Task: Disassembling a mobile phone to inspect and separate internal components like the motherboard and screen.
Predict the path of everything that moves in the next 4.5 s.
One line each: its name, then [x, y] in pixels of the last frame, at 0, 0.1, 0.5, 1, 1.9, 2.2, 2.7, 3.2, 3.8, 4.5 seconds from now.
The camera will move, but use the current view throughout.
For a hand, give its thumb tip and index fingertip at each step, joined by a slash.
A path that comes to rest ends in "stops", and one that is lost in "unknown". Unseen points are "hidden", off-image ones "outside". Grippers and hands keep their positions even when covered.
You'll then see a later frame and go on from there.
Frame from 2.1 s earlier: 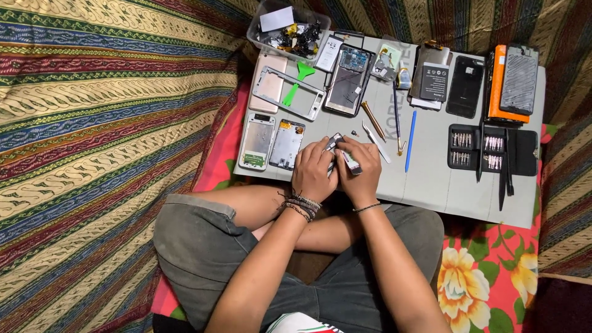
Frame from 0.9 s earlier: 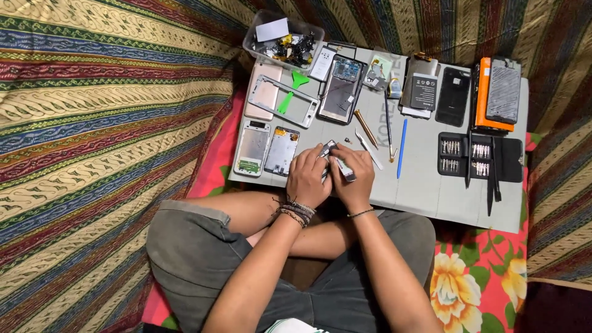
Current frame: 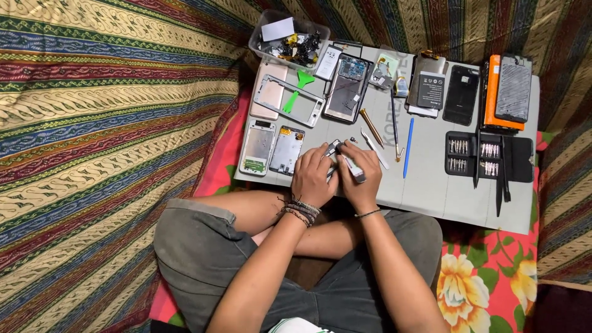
white glue tube: [353, 168] [358, 162] [377, 168] [354, 202] [362, 209] [374, 182] [358, 168] [353, 173] stops
left hand: [335, 169]/[330, 165] [337, 168]/[330, 164] [342, 168]/[333, 155] [325, 171]/[328, 175] [289, 182]/[296, 193] [305, 189]/[302, 186] [327, 201]/[326, 178] stops
right hand: [339, 155]/[340, 148] [342, 154]/[345, 144] [359, 157]/[364, 148] [343, 180]/[345, 169] [355, 189]/[363, 184] [372, 169]/[374, 167] [367, 171]/[369, 158] [366, 158]/[368, 152] [361, 139]/[359, 135] [358, 135]/[358, 137]

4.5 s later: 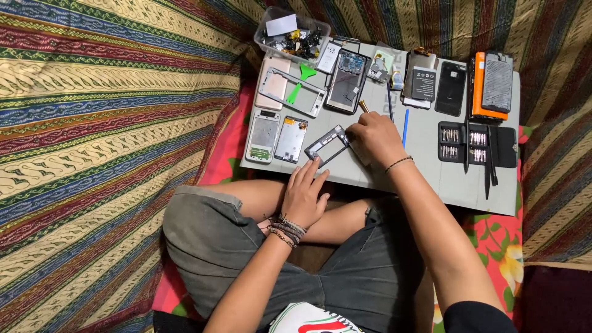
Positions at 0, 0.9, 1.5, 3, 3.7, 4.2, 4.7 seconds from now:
white glue tube: [361, 155] [361, 155] [361, 155] [361, 155] [363, 142] [365, 134] [370, 137]
left hand: [327, 194]/[328, 171] [327, 194]/[328, 170] [327, 194]/[327, 170] [327, 194]/[327, 171] [327, 196]/[328, 172] [329, 192]/[328, 172] [337, 156]/[337, 132]
right hand: [355, 130]/[354, 132] [353, 132]/[351, 128] [350, 133]/[353, 125] [348, 127]/[350, 127] [355, 131]/[350, 126] [351, 156]/[352, 153] [369, 152]/[363, 144]

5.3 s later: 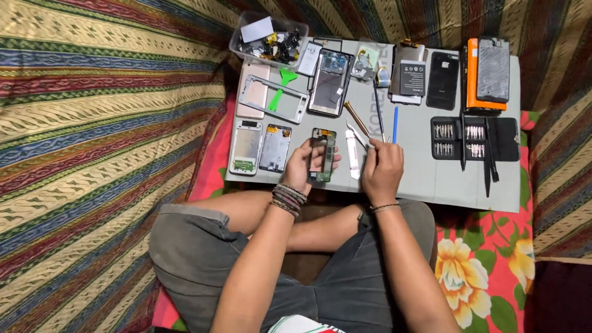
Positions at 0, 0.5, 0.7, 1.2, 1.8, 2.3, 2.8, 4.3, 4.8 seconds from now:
black phone midframe with green motherboard: [321, 155] [318, 157] [319, 158] [317, 159] [312, 168] [280, 183] [277, 194] [282, 207] [283, 210]
tiny black phone component: hidden hidden hidden hidden [330, 156] [279, 169] [272, 180] hidden hidden
left hand: [310, 148]/[323, 136] [303, 150]/[319, 141] [303, 152]/[319, 144] [302, 147]/[321, 145] [298, 155]/[309, 145] [265, 169]/[277, 157] [268, 185]/[276, 167] [280, 194]/[286, 180] [278, 195]/[285, 187]
right hand: [375, 148]/[369, 140] [371, 151]/[368, 142] [368, 152]/[366, 145] [372, 151]/[366, 143] [332, 160]/[335, 153] [285, 171]/[282, 166] [282, 177]/[277, 176] [285, 186]/[295, 177] [294, 195]/[296, 177]

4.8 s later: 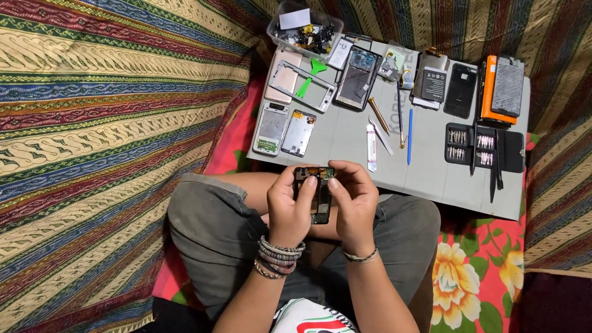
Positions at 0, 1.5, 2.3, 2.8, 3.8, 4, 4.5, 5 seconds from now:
black phone midframe with green motherboard: [314, 193] [317, 194] [316, 195] [317, 197] [319, 197] [320, 197] [322, 196] [326, 190]
left hand: [313, 177]/[320, 170] [316, 181]/[321, 174] [314, 180]/[322, 174] [316, 182]/[322, 180] [318, 183]/[324, 178] [320, 183]/[326, 179] stops
right hand: [328, 179]/[330, 163] [324, 181]/[322, 168] [324, 182]/[321, 171] [325, 183]/[322, 180] [329, 180]/[326, 181] [331, 181]/[328, 181] [334, 181]/[330, 180] [339, 172]/[334, 177]

